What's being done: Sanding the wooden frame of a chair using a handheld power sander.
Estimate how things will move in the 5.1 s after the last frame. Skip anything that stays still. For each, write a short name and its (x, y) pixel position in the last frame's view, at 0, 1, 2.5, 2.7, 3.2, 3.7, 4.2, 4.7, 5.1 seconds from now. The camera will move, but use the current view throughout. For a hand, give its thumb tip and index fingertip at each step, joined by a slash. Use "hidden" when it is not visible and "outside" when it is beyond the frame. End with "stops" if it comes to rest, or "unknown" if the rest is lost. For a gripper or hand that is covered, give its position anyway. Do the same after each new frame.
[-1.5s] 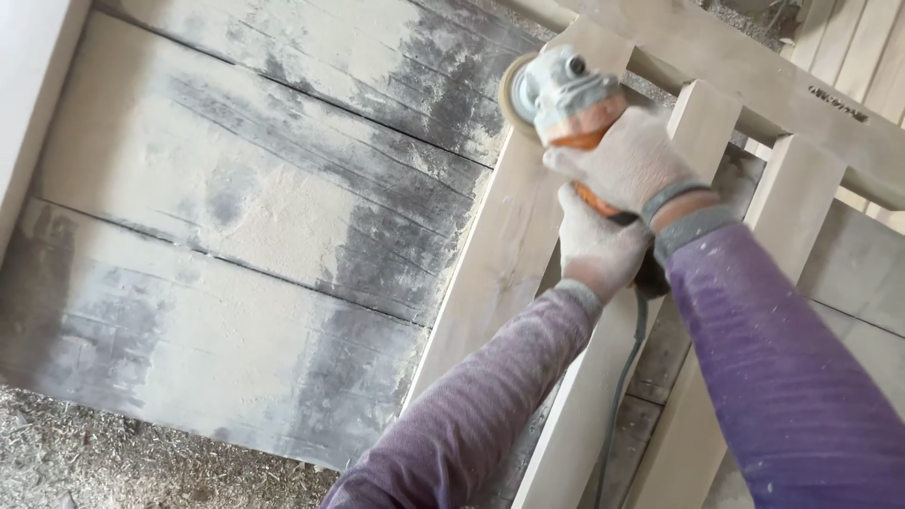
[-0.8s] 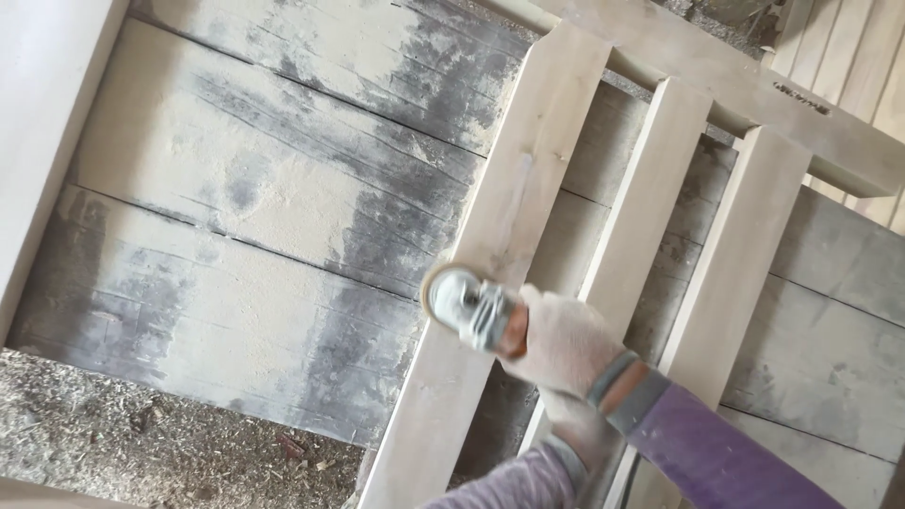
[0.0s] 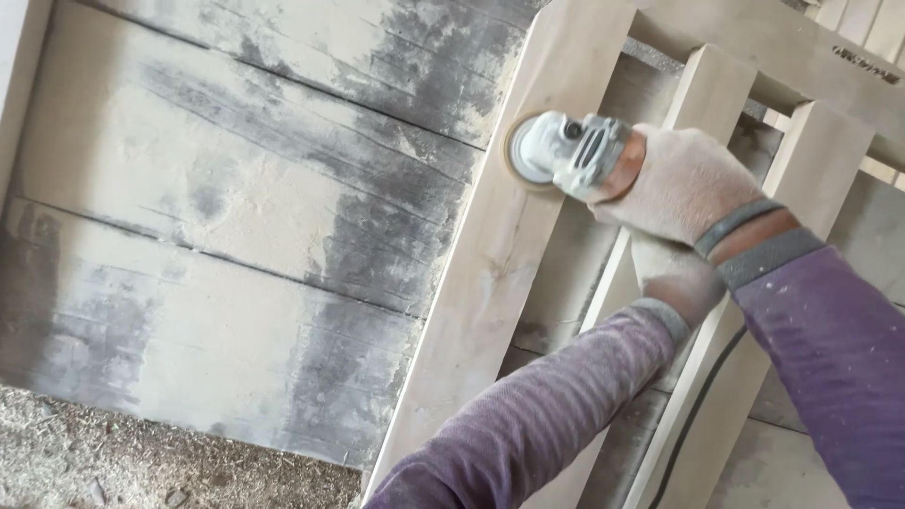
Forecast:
orange and silver power sander: (615, 164) (566, 196) (616, 202) (651, 113) (652, 53) (582, 242) (504, 430) (592, 272) (610, 184)
left hand: (740, 222)/(711, 210) (665, 268)/(595, 242) (733, 266)/(704, 246) (755, 202)/(714, 178) (744, 145)/(658, 139) (680, 323)/(610, 287) (612, 491)/(605, 456) (336, 341)/(316, 324) (238, 243)/(171, 212)
right hand: (594, 210)/(619, 168) (543, 238)/(562, 202) (593, 236)/(619, 198) (619, 158)/(657, 133) (625, 84)/(664, 87) (553, 283)/(567, 252) (504, 467)/(527, 418) (565, 298)/(595, 267) (578, 226)/(611, 200)

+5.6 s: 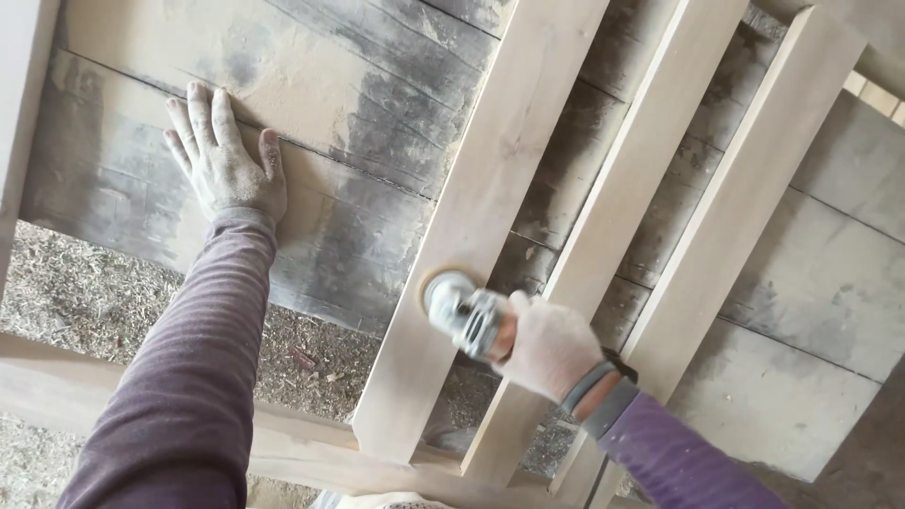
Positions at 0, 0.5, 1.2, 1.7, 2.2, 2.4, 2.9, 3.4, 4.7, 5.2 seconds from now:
orange and silver power sander: (493, 332) (591, 136) outside (541, 203) (430, 430) (400, 497) outside outside outside outside
left hand: (276, 124)/(215, 87) (276, 132)/(215, 93) (278, 135)/(215, 97) (280, 127)/(216, 87) (289, 135)/(225, 87) (289, 170)/(257, 114) (256, 442)/(272, 393) (218, 462)/(198, 412) outside outside
right hand: (498, 347)/(516, 304) (569, 168)/(597, 144) outside (517, 243)/(530, 215) (409, 452)/(444, 431) (373, 503)/(410, 484) outside outside outside outside

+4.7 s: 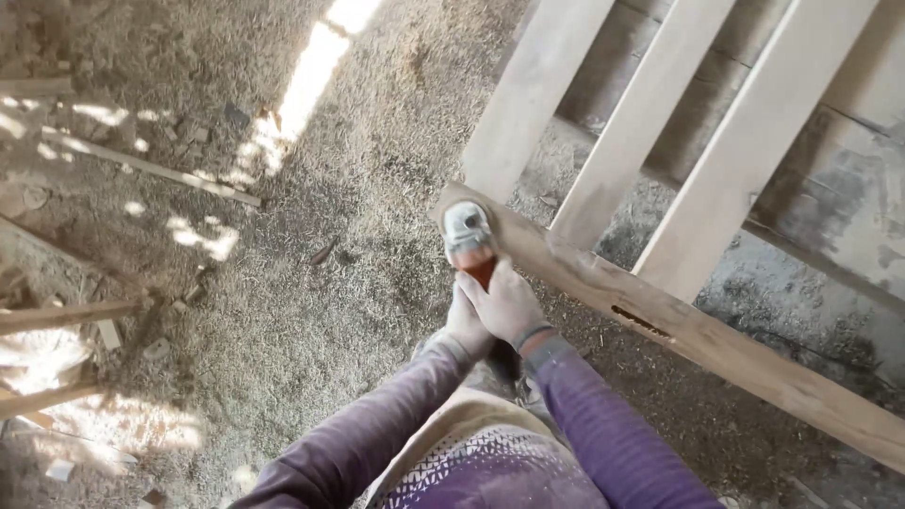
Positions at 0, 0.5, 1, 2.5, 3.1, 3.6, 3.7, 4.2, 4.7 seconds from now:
orange and silver power sander: (474, 256) (479, 285) (548, 325) (448, 256) (497, 297) (586, 320) (563, 301) (467, 245) (477, 254)
left hand: (513, 308)/(493, 275) (469, 299)/(500, 296) (565, 375)/(564, 347) (445, 317)/(442, 281) (496, 357)/(497, 316) (545, 377)/(540, 328) (536, 358)/(523, 314) (463, 299)/(447, 262) (489, 308)/(481, 273)
right hand: (465, 281)/(496, 271) (463, 301)/(501, 292) (532, 344)/(566, 346) (417, 260)/(449, 262) (468, 298)/(504, 312) (559, 312)/(554, 329) (540, 296)/(537, 312) (437, 243)/(452, 252) (452, 258)/(479, 268)

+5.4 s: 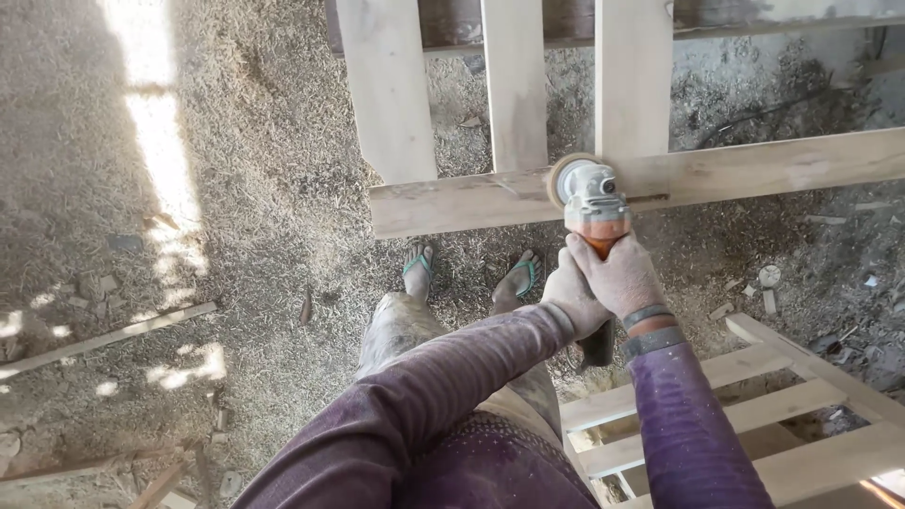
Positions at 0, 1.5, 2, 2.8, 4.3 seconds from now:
orange and silver power sander: (600, 226) (635, 226) (496, 225) (463, 258) (468, 271)
left hand: (624, 297)/(584, 250) (639, 304)/(597, 258) (528, 297)/(479, 250) (513, 306)/(481, 267) (526, 312)/(513, 293)
right hand: (571, 239)/(602, 244) (604, 230)/(614, 240) (469, 242)/(483, 246) (440, 277)/(472, 262) (448, 294)/(482, 280)

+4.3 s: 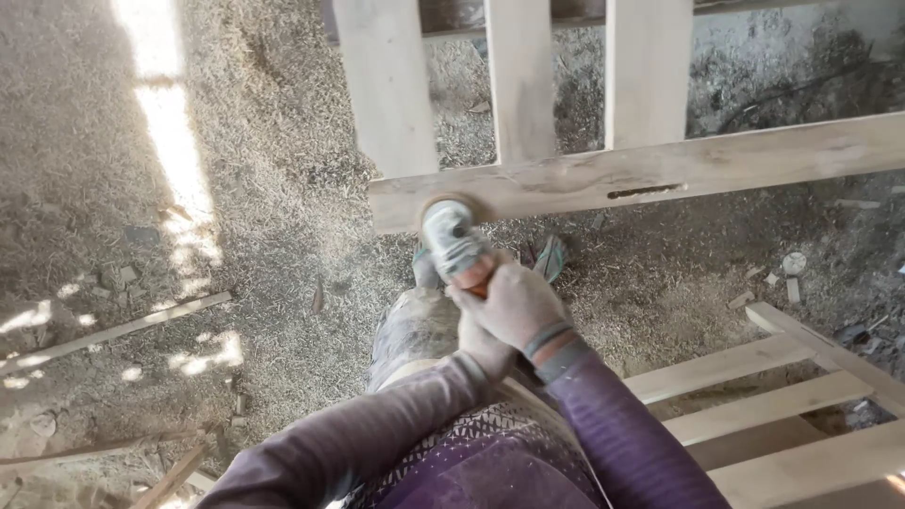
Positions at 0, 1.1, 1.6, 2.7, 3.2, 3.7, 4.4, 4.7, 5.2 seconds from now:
orange and silver power sander: (471, 269) outside (812, 215) (763, 215) (903, 202) (904, 165) (725, 191) (641, 219) (766, 197)
left hand: (531, 310)/(518, 291) outside/(885, 233) (837, 292)/(768, 241) (836, 260)/(779, 226) outside/(896, 217) outside/(849, 209) (780, 257)/(705, 224) (707, 262)/(651, 230) (824, 241)/(785, 215)
right hand: (450, 294)/(485, 278) outside/(903, 219) (796, 225)/(784, 227) (749, 236)/(777, 218) (876, 219)/(891, 219) (883, 174)/(867, 183) (701, 212)/(705, 220) (629, 243)/(641, 223) (765, 218)/(782, 205)

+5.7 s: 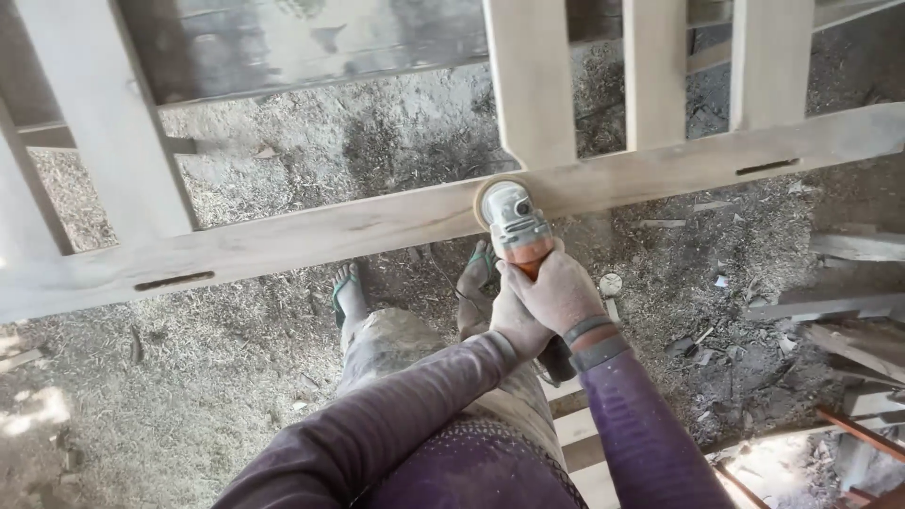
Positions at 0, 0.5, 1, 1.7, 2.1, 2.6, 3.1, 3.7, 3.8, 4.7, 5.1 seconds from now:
orange and silver power sander: (526, 247) (688, 211) (613, 212) (452, 254) (487, 265) (637, 243) (669, 227) (531, 253) (502, 259) (694, 243) (823, 212)
left hand: (572, 304)/(547, 261) (720, 280)/(668, 236) (646, 279)/(590, 241) (504, 301)/(460, 270) (544, 298)/(507, 273) (690, 294)/(635, 257) (696, 302)/(640, 267) (571, 311)/(517, 281) (545, 314)/(495, 283) (752, 292)/(703, 248) (883, 264)/(848, 220)
right hand: (503, 268)/(543, 258) (658, 222)/(672, 234) (587, 229)/(596, 233) (429, 280)/(456, 272) (474, 292)/(506, 279) (615, 262)/(645, 250) (645, 241)/(641, 241) (506, 273)/(516, 274) (479, 282)/(490, 273) (672, 260)/(702, 244) (804, 225)/(832, 216)

